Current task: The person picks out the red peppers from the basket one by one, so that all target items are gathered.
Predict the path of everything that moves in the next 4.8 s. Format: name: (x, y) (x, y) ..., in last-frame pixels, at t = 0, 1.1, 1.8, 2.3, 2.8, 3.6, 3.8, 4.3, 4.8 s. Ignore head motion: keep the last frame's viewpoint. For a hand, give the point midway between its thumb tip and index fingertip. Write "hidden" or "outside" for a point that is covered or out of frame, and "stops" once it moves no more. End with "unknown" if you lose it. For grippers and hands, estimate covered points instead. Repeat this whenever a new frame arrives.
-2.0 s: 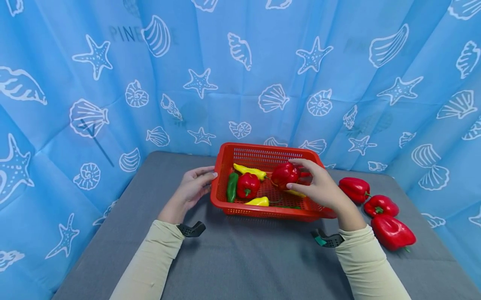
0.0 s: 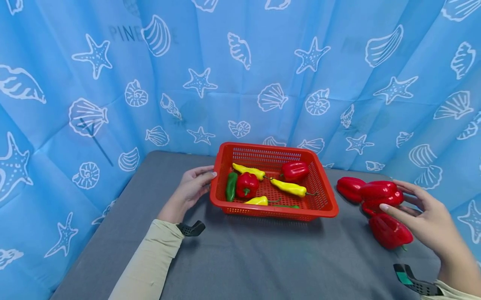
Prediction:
large red bell pepper: (381, 194) (431, 227) (434, 231) (424, 232) (420, 230) (415, 229) (413, 229) stops
right hand: (391, 192) (448, 222) (453, 227) (445, 230) (437, 228) (428, 225) (426, 225) (426, 225) (430, 224)

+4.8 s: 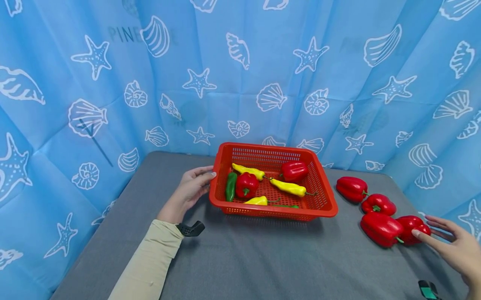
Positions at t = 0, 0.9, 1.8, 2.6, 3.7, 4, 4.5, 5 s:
right hand: (430, 224) (422, 204) (374, 185) (347, 176) (332, 173) stops

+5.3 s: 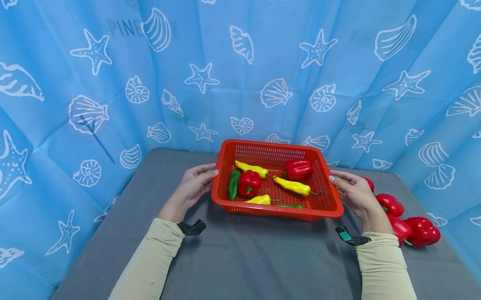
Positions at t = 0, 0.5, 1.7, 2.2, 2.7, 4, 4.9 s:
left hand: (221, 168) (222, 168) (219, 163) (232, 157) (259, 150) (261, 177) (259, 169)

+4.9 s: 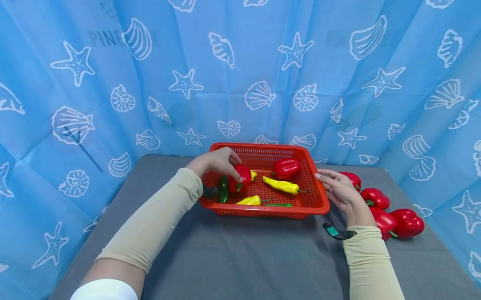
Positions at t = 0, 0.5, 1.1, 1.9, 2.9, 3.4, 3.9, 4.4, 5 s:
small round red bell pepper: (240, 178) (198, 150) (171, 173) stops
oblong red bell pepper: (286, 168) (286, 168) (286, 168) (286, 168) (286, 168) (288, 167) (287, 162) (209, 129) (146, 161)
left hand: (246, 171) (200, 145) (173, 166) (187, 156) (282, 155) (290, 164) (289, 161) (212, 130) (147, 162)

